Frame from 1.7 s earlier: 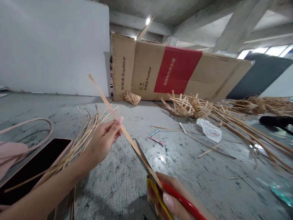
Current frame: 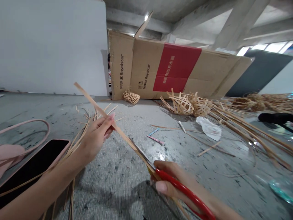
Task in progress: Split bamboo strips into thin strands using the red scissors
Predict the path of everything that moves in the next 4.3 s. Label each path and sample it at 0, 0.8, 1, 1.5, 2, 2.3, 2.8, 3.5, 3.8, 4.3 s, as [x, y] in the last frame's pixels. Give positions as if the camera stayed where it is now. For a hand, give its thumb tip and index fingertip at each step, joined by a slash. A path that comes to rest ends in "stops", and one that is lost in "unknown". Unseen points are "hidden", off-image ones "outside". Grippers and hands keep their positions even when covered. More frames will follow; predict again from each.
red and yellow scissors: [161, 175] [156, 174] [155, 174] [162, 173] [163, 175] [161, 174] [158, 173] [157, 172] [157, 172] [165, 177]
flat bamboo strip: [125, 137] [125, 139] [125, 140] [130, 143] [131, 144] [133, 145] [132, 142] [132, 145] stops
left hand: [115, 114]/[110, 131] [115, 113]/[112, 131] [116, 114]/[111, 131] [106, 109]/[105, 127] [111, 112]/[111, 124] [117, 116]/[119, 128] [116, 116]/[117, 129] [116, 116]/[117, 129] [116, 116]/[116, 129] [115, 113]/[113, 127]
right hand: [153, 182]/[162, 185] [145, 183]/[157, 181] [146, 184]/[158, 183] [150, 183]/[164, 182] [159, 188]/[165, 186] [151, 188]/[159, 180] [147, 187]/[161, 180] [142, 185]/[160, 182] [142, 187]/[160, 183] [154, 189]/[159, 188]

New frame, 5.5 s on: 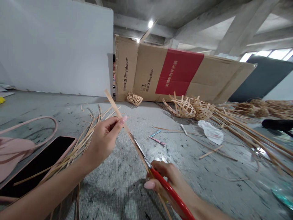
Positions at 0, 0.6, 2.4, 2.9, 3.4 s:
red and yellow scissors: [157, 176] [155, 176] [163, 180] [159, 179] [160, 181]
flat bamboo strip: [137, 150] [137, 152] hidden [139, 156] [140, 158]
right hand: [141, 180]/[157, 185] [139, 182]/[157, 185] [149, 193]/[164, 189] [149, 193]/[164, 191] [153, 194]/[162, 193]

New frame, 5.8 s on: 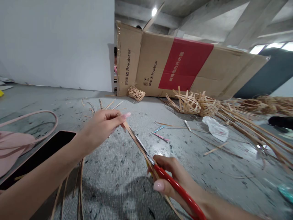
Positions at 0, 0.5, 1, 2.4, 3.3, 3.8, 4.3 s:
red and yellow scissors: [161, 173] [162, 173] [163, 182] [163, 184] [160, 180] stops
flat bamboo strip: [147, 160] [148, 162] [144, 166] [144, 167] [143, 167] [143, 168] [146, 172]
left hand: [130, 114]/[120, 129] [132, 122]/[129, 127] [130, 145]/[135, 144] [131, 148]/[136, 145] [134, 156]/[139, 150] [133, 153]/[137, 149] [137, 158]/[141, 154]
right hand: [153, 181]/[159, 181] [154, 181]/[160, 183] [164, 200]/[155, 187] [163, 208]/[154, 185] [152, 199]/[161, 190] [154, 212]/[155, 190] [150, 204]/[156, 185]

